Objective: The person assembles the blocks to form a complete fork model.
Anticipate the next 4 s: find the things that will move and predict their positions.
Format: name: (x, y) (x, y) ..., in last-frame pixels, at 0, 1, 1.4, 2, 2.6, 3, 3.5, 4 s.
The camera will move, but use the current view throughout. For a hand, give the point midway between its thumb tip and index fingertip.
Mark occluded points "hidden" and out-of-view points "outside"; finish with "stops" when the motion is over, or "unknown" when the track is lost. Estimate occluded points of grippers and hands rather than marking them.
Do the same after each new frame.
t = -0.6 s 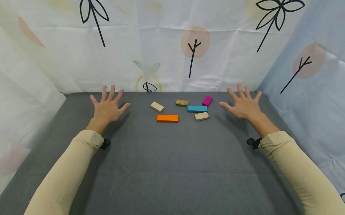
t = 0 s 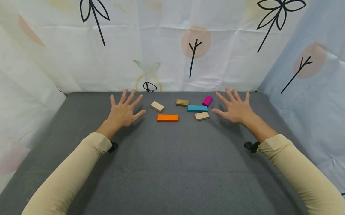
pale wooden block: (202, 116) (202, 116) (202, 116) (199, 118) (197, 119) (193, 125) (193, 125) (191, 126)
left hand: (142, 103) (167, 122) (169, 126) (169, 126) (170, 129) (171, 129) (175, 131) (174, 129)
right hand: (215, 101) (200, 122) (199, 125) unknown

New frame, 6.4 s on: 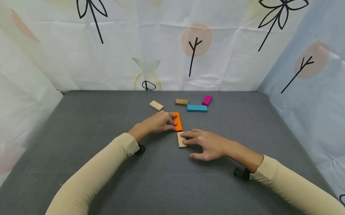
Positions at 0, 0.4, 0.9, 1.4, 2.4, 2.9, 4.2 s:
left hand: (176, 127) (177, 130) (177, 131) (177, 132) (177, 133) (178, 134) (180, 138)
right hand: (185, 150) (185, 153) (185, 154) (185, 154) (185, 155) (185, 155) (199, 119)

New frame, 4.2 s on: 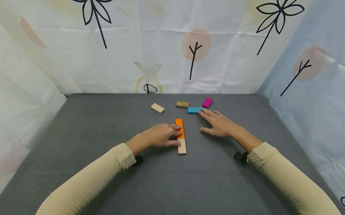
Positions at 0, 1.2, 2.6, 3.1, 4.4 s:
long blue block: (197, 110) (187, 114) (181, 116) (180, 117) (178, 116)
right hand: (199, 121) (190, 122) (183, 125) stops

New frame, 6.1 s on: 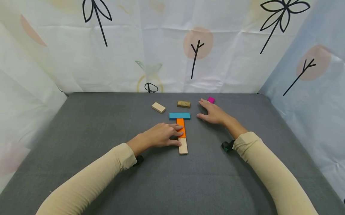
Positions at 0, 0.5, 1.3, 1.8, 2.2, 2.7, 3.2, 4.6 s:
magenta block: (210, 102) (210, 101) (207, 104) (206, 104) (204, 105) (200, 107) (196, 108) (189, 107)
right hand: (198, 108) (203, 108) (204, 107) (206, 108) (205, 111) (199, 114) (194, 114) (189, 114)

